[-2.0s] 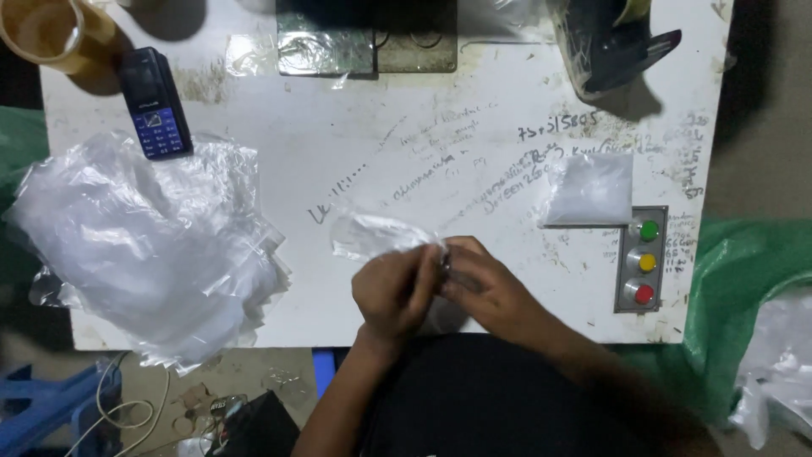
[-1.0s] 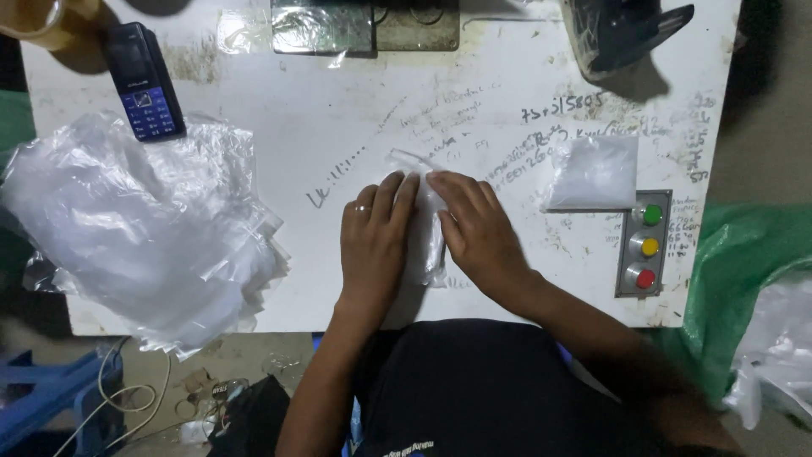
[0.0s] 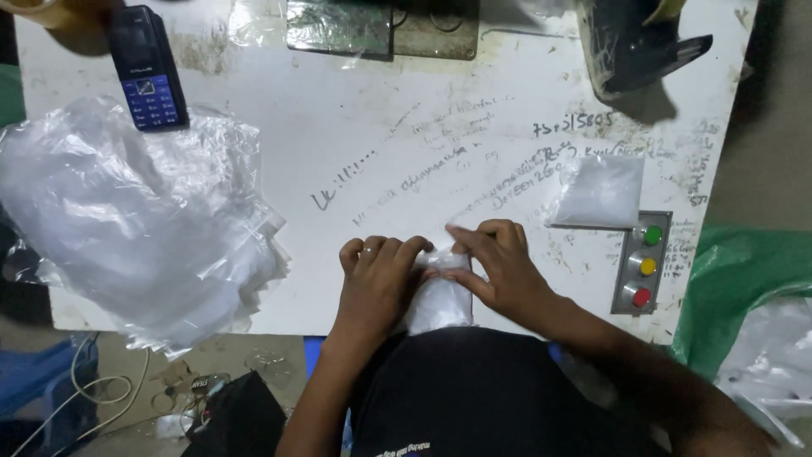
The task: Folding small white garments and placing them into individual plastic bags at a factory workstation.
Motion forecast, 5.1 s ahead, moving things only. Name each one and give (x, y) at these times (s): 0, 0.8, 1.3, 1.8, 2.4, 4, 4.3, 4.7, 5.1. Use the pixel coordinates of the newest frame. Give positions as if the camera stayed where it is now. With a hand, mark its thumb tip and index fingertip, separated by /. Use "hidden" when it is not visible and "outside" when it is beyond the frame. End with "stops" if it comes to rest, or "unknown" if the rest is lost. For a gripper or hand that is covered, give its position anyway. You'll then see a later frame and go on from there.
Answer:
folded white packet in clear bag: (439, 292) (442, 289) (431, 241) (446, 225) (484, 245) hidden hidden hidden hidden
green woven sack: (742, 305) (742, 305) (742, 305) (742, 305) (742, 305) (742, 305) (742, 305) (773, 295) (768, 291)
left hand: (427, 264)/(425, 248) (424, 282)/(418, 281) (448, 273)/(443, 279) (474, 263)/(466, 266) (453, 246)/(439, 227) (459, 236)/(449, 232) (453, 230)/(444, 227) (455, 231)/(454, 227) (462, 230)/(458, 228)
right hand: (443, 278)/(443, 238) (526, 199)/(525, 182) (685, 59)/(693, 90) (487, 245)/(485, 266) (499, 236)/(511, 225) outside (799, 404)/(748, 383) (628, 332)/(631, 320) (611, 352)/(627, 338)

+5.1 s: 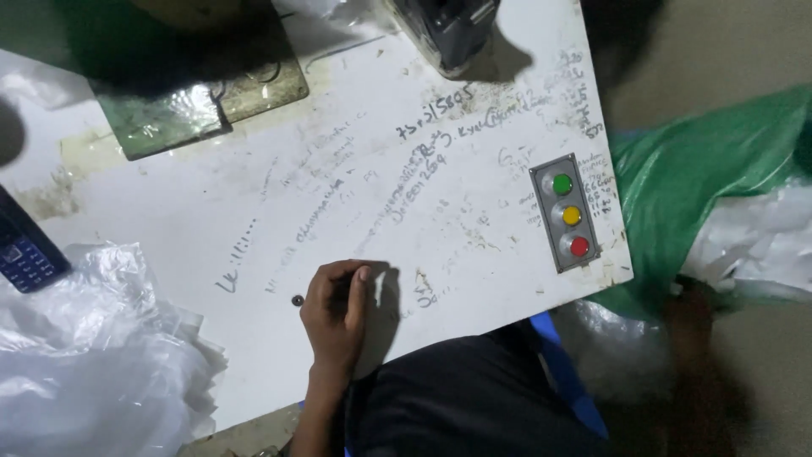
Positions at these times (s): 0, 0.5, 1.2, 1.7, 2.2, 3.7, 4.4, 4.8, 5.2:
bundle of translucent white plastic bags: hidden outside outside outside outside outside (284, 386) (344, 389) (331, 342)
bundle of translucent white plastic bags: hidden hidden hidden hidden hidden outside (272, 248) stops
green woven sack: (704, 203) (712, 205) (687, 227) stops
left hand: (364, 269)/(360, 268) (354, 277)/(352, 274) (322, 216)/(289, 187) (321, 213)/(272, 178) (322, 212)/(274, 177) outside (303, 278)/(208, 252) (387, 354)/(352, 402) (388, 341)/(369, 305)
right hand: (612, 300)/(622, 281) (749, 235)/(756, 241) (354, 203)/(344, 160) (322, 199)/(310, 177) (344, 160)/(339, 136) (364, 51)/(395, 25) (453, 319)/(448, 297) (443, 346)/(421, 285) (421, 319)/(423, 278)

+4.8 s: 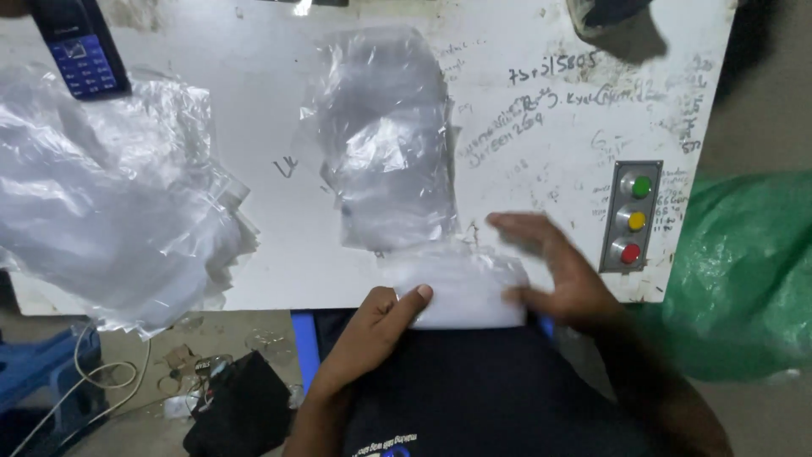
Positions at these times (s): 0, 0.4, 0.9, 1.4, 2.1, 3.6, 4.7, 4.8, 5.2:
bundle of translucent white plastic bags: (454, 289) (478, 225) (524, 228) (538, 215) (520, 217) (464, 215) (535, 181) (535, 185) (531, 210)
single clear plastic bag: hidden hidden hidden hidden (226, 165) (387, 228) (519, 184) (519, 189) (516, 214)
left hand: (432, 290)/(387, 323) (452, 274)/(434, 236) (285, 250)/(284, 255) (229, 190)/(194, 210) (263, 190)/(254, 197) (351, 203)/(369, 217) (533, 227)/(530, 221) (531, 233)/(539, 217) (513, 197)/(517, 173)
right hand: (494, 298)/(489, 234) (487, 264)/(497, 227) (496, 250)/(512, 209) (529, 237)/(537, 201) (500, 229)/(517, 190) (456, 234)/(464, 203) (592, 204)/(579, 183) (555, 210)/(567, 185) (533, 202)/(538, 180)

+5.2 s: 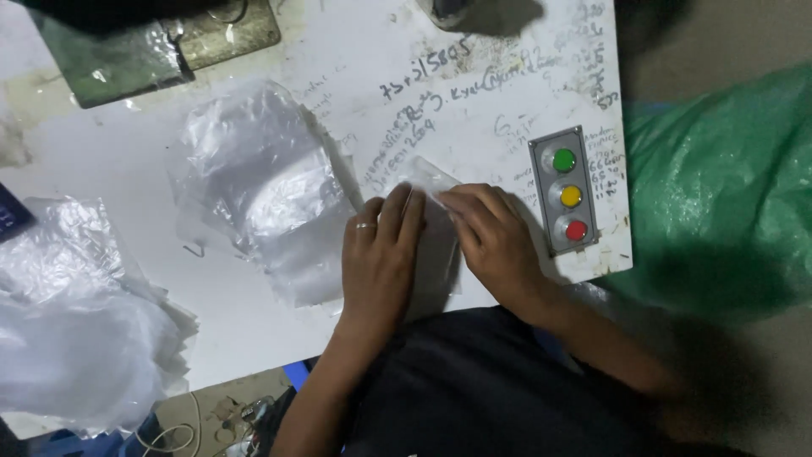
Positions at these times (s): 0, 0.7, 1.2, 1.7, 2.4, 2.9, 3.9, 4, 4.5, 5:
bundle of translucent white plastic bags: (429, 235) (435, 271) (445, 277) (411, 206) (448, 213) (501, 113) stops
bundle of translucent white plastic bags: (266, 188) (266, 188) (266, 188) (266, 188) (266, 188) (266, 188) (377, 320) (364, 316) (345, 285) (406, 234)
single clear plastic bag: (429, 235) (430, 272) (437, 278) (401, 215) (442, 218) (497, 117) hidden hidden hidden hidden
left hand: (421, 218)/(415, 194) (416, 258)/(407, 258) (425, 278)/(414, 267) (427, 237)/(424, 252) (449, 225)/(443, 230) (246, 252)/(235, 252) (355, 357)/(353, 377) (346, 329)/(315, 372) (330, 305)/(334, 289) (78, 370)/(66, 393)
right hand: (446, 216)/(440, 195) (441, 262)/(442, 246) (459, 260)/(459, 237) outside (472, 213)/(489, 227) (457, 213)/(468, 155) (432, 318)/(450, 306) (425, 302)/(407, 252) (349, 317)/(357, 258) (394, 257)/(395, 230)

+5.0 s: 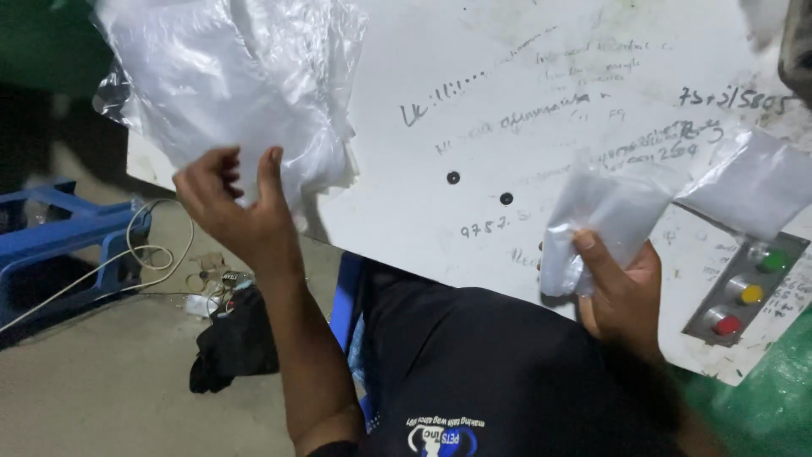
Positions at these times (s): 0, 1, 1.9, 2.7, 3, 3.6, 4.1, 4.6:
bundle of translucent white plastic bags: (603, 226) (610, 238) (566, 217) (517, 200) (542, 185) (521, 212) (520, 264) (533, 270)
single clear plastic bag: hidden (365, 86) (527, 217) (528, 202) (555, 187) (533, 214) (530, 267) (550, 274)
left hand: (272, 149)/(250, 161) (357, 112)/(345, 125) (529, 167)/(522, 189) (633, 266)/(616, 258) (557, 213)/(573, 182) (527, 195)/(535, 168) (519, 234)/(517, 220) (540, 238)/(526, 236)
right hand: (582, 238)/(596, 216) (596, 242)/(614, 222) (563, 239)/(589, 208) (541, 274)/(543, 233) (579, 219)/(587, 183) (523, 285)/(530, 236) (548, 254)/(555, 231) (590, 241)/(586, 212)

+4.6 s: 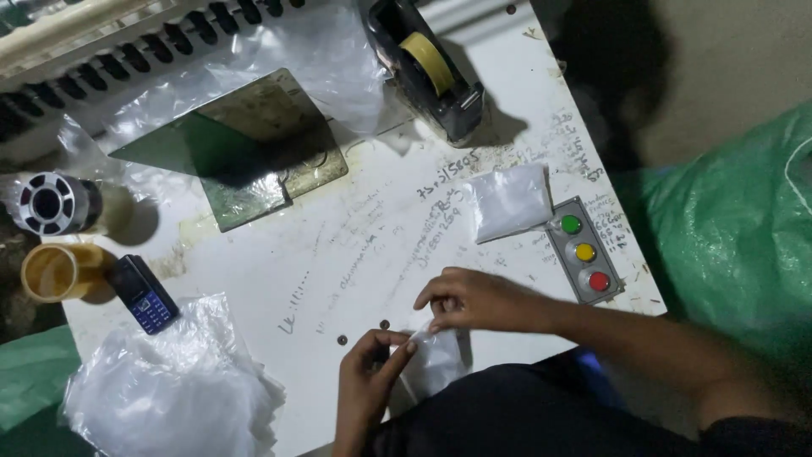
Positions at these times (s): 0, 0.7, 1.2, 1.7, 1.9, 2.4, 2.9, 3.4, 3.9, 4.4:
bundle of translucent white plastic bags: (431, 359) (421, 284) (481, 273) (504, 203) (497, 215) outside hidden hidden hidden hidden
single clear plastic bag: (431, 359) (421, 284) (481, 273) (504, 203) (497, 215) outside hidden hidden hidden hidden
left hand: (408, 340)/(403, 344) (427, 303)/(433, 310) (446, 289)/(440, 291) (443, 258)/(441, 257) (447, 260)/(444, 259) (436, 272)/(427, 270) (390, 284)/(384, 273) (341, 296)/(341, 291) (348, 293)/(345, 289) (348, 292)/(346, 288)
right hand: (431, 320)/(417, 303) (488, 136)/(502, 148) (480, 264)/(492, 259) (503, 198)/(503, 167) (495, 209)/(500, 183) outside (565, 214)/(569, 192) (381, 310)/(369, 302) (383, 306)/(370, 300) (393, 285)/(386, 277)

